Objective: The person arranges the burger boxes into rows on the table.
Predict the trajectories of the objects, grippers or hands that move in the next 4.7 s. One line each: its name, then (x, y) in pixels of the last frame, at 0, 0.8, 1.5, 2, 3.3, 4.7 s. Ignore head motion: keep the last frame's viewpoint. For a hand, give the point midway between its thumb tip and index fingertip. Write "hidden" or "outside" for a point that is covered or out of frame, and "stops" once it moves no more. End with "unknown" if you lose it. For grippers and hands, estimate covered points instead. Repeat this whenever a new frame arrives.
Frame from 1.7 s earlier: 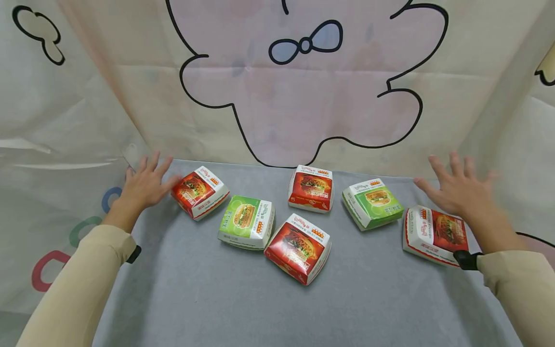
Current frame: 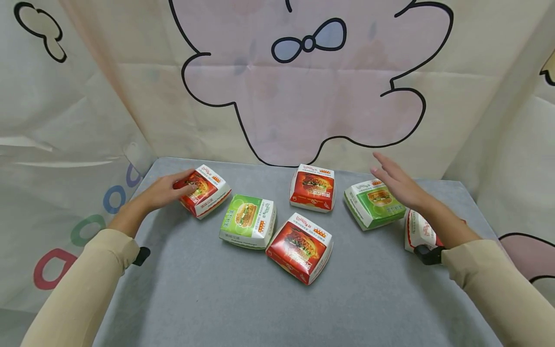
red and white burger box: (204, 191) (210, 186) (219, 181) (228, 179) (239, 174) (254, 175)
left hand: (198, 178) (203, 172) (213, 169) (221, 167) (232, 162) (248, 165)

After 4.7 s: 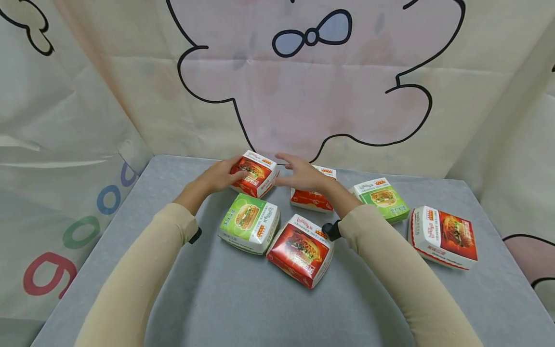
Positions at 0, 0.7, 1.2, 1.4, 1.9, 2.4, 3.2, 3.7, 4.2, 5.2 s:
left hand: (247, 164) (250, 165) (253, 166) (253, 166) (258, 173) (256, 175) (254, 174) (255, 171) stops
right hand: (277, 167) (273, 174) (273, 179) (274, 179) (274, 181) (273, 177) (272, 181) (267, 186) (263, 189) (270, 175)

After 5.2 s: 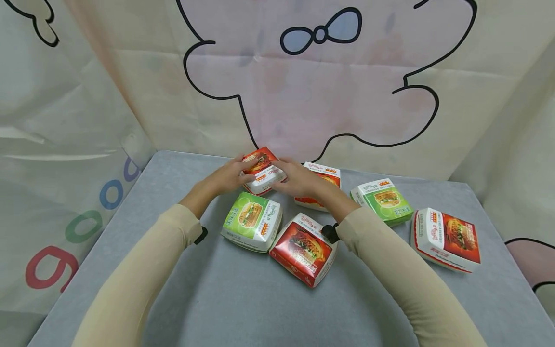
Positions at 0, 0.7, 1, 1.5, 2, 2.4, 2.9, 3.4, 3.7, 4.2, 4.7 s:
left hand: (260, 168) (259, 167) (259, 169) (258, 168) (256, 167) (257, 167) (256, 167) (256, 166) (253, 165) (257, 195) (255, 211)
right hand: (275, 173) (277, 181) (277, 181) (279, 179) (277, 181) (278, 181) (278, 181) (278, 180) (278, 184) (276, 209) (275, 215)

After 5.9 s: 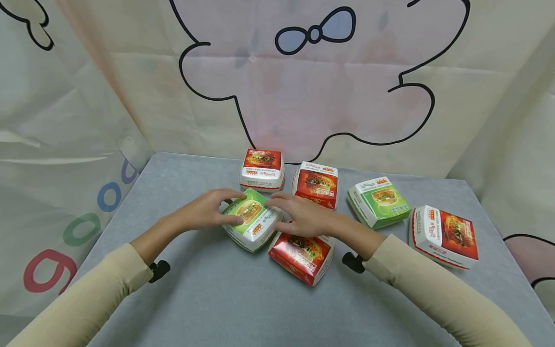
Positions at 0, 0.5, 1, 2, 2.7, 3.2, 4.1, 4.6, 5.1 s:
red and white burger box: (301, 249) (301, 249) (301, 249) (301, 249) (301, 249) (301, 249) (310, 249) (312, 248) (314, 243)
left hand: (248, 210) (249, 207) (248, 205) (246, 208) (246, 207) (278, 222) (301, 253) (304, 251) (306, 243)
right hand: (272, 215) (266, 208) (269, 212) (271, 211) (279, 206) (314, 206) (326, 228) (322, 225) (323, 224)

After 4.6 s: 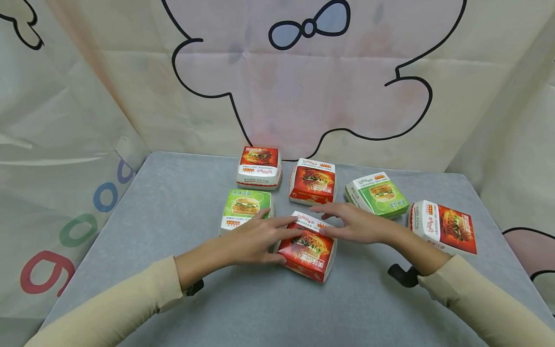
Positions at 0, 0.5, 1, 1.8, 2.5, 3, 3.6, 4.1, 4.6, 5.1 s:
red and white burger box: (308, 246) (309, 241) (309, 239) (312, 237) (313, 235) stops
left hand: (301, 248) (302, 241) (307, 243) (306, 239) (308, 240) (304, 232) (308, 237) (309, 239) (305, 237) (303, 234)

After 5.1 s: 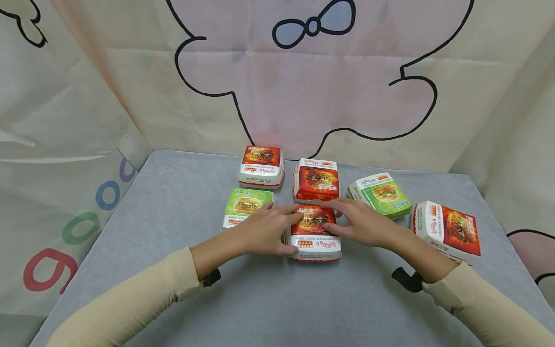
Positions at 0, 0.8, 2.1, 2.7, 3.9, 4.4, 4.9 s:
left hand: (306, 234) (306, 230) (313, 202) (315, 195) (316, 193) (316, 189) (320, 188)
right hand: (326, 218) (329, 215) (333, 197) (333, 183) (334, 173) stops

